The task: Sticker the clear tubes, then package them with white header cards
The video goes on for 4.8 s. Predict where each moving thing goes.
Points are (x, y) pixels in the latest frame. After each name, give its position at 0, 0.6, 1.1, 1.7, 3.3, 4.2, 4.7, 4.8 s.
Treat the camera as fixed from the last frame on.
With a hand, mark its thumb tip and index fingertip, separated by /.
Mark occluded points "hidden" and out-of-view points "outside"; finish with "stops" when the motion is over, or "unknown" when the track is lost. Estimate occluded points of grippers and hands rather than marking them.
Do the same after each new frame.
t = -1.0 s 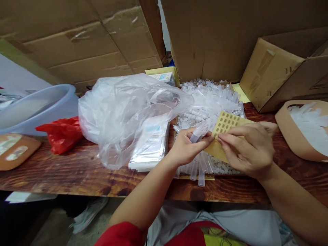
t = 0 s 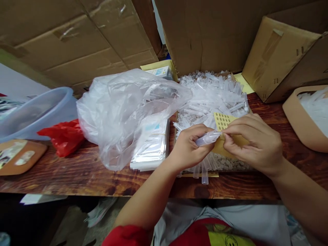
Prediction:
yellow sticker sheet: (228, 130) (255, 136) (246, 129) (246, 129) (259, 130) (236, 137) (226, 128) (225, 128)
pair of clear plastic tubes: (208, 139) (184, 122) (194, 134) (199, 139) (179, 115) (200, 133) (200, 136) (201, 137)
left hand: (217, 139)/(218, 141) (202, 118)/(211, 121) (206, 118)/(201, 135) (211, 118)/(206, 140) (199, 115)/(200, 119) (226, 140)/(217, 142) (220, 134)/(219, 137) (221, 135)/(220, 138)
right hand: (224, 135)/(224, 138) (253, 113)/(252, 116) (222, 158)/(218, 164) (215, 158)/(202, 166) (244, 120)/(251, 107) (230, 131)/(230, 128) (228, 138)/(221, 138) (227, 139)/(220, 139)

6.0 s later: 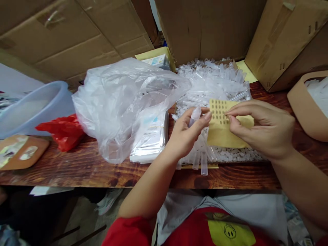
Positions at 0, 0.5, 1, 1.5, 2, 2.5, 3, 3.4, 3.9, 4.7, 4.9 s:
yellow sticker sheet: (227, 126) (223, 130) (223, 130) (223, 130) (223, 130) (228, 134) (228, 136) (235, 133) (233, 129) (223, 119) (224, 120)
pair of clear plastic tubes: (195, 116) (204, 120) (210, 128) (209, 129) (206, 126) (183, 136) hidden hidden hidden hidden hidden
left hand: (213, 114)/(209, 116) (199, 105)/(197, 118) (203, 117)/(198, 127) (203, 119)/(199, 127) (201, 120)/(197, 128) (194, 114)/(177, 126) (194, 111)/(180, 123) (218, 130)/(209, 135) (216, 127)/(216, 124) (220, 131)/(227, 131) (219, 130)/(225, 132)
right hand: (231, 115)/(225, 121) (225, 139)/(218, 142) (224, 143)/(223, 135) (224, 147)/(219, 141) (220, 142)/(214, 141) (226, 117)/(227, 101) (224, 130)/(218, 109) (237, 110)/(234, 98) (240, 110)/(240, 104) (227, 129)/(224, 134) (228, 126)/(224, 132)

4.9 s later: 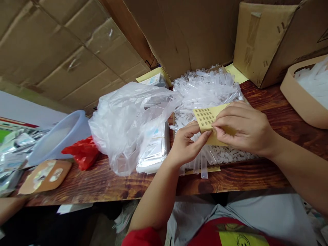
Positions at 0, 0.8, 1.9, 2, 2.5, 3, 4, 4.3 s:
yellow sticker sheet: (215, 122) (249, 109) (244, 113) (243, 113) (247, 108) stops
pair of clear plastic tubes: hidden hidden hidden hidden (190, 100) (211, 123) (213, 190) (234, 221)
left hand: (210, 132)/(217, 133) (182, 123)/(187, 117) (197, 122)/(198, 112) (196, 123)/(198, 112) (190, 107)/(191, 101) (215, 132)/(207, 128) (218, 192)/(233, 168) outside/(270, 229)
right hand: (216, 127)/(214, 133) (256, 97)/(255, 96) (247, 90)/(249, 92) (247, 91)/(247, 92) (243, 92)/(243, 94) (226, 139)/(222, 136) (267, 189)/(268, 195) (274, 225)/(277, 241)

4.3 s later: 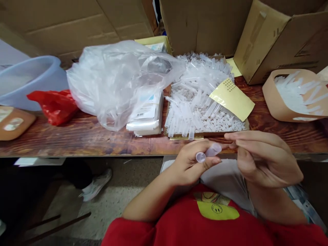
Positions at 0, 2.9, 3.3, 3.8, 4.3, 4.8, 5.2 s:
yellow sticker sheet: (232, 100) (232, 99) (236, 105) (221, 106) (213, 95) (204, 105) (204, 103)
pair of clear plastic tubes: (208, 152) hidden (166, 105) (185, 95) (179, 96) (182, 105) (184, 107)
right hand: (232, 149)/(232, 146) (209, 97)/(213, 85) (226, 95)/(233, 85) (221, 76)/(215, 68) (207, 96)/(204, 92) (206, 99)/(200, 96) (206, 98)/(201, 96)

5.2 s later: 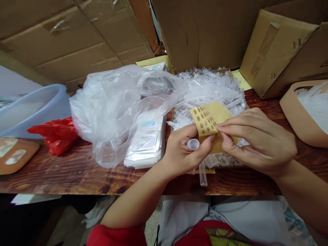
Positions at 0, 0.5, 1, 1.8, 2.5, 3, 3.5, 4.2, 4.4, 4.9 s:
yellow sticker sheet: (214, 124) (228, 119) (229, 117) (212, 114) (207, 124) (224, 141) (235, 127) (249, 110) stops
pair of clear plastic tubes: (193, 144) (201, 149) (199, 146) (178, 137) (187, 140) (191, 140) hidden hidden hidden hidden
clear plastic tube: hidden hidden hidden hidden hidden hidden hidden hidden (211, 114) (209, 131)
left hand: (214, 137)/(211, 140) (220, 148)/(213, 147) (213, 148)/(210, 147) (212, 134)/(205, 130) (212, 140)/(210, 136) (218, 150)/(217, 140) (179, 146)/(197, 143) (203, 119)/(210, 122) (215, 119)/(221, 115) (218, 136)/(228, 121)
right hand: (222, 134)/(216, 136) (213, 160)/(204, 159) (210, 161)/(202, 154) (220, 135)/(215, 130) (219, 138)/(214, 142) (233, 128)/(236, 129) unknown

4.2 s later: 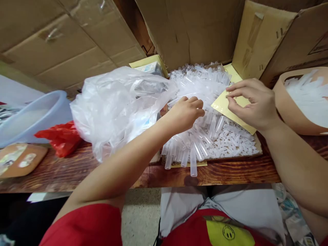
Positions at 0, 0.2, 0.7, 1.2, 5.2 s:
clear plastic tube: hidden (198, 110) (192, 126) (189, 127) hidden
left hand: (193, 115)/(201, 117) (203, 114)/(208, 110) (202, 130)/(209, 115) (199, 131)/(208, 116) (194, 163)/(190, 135)
right hand: (229, 97)/(227, 100) (223, 108)/(217, 109) (206, 132)/(197, 128) (205, 134)/(194, 130) (238, 90)/(243, 88)

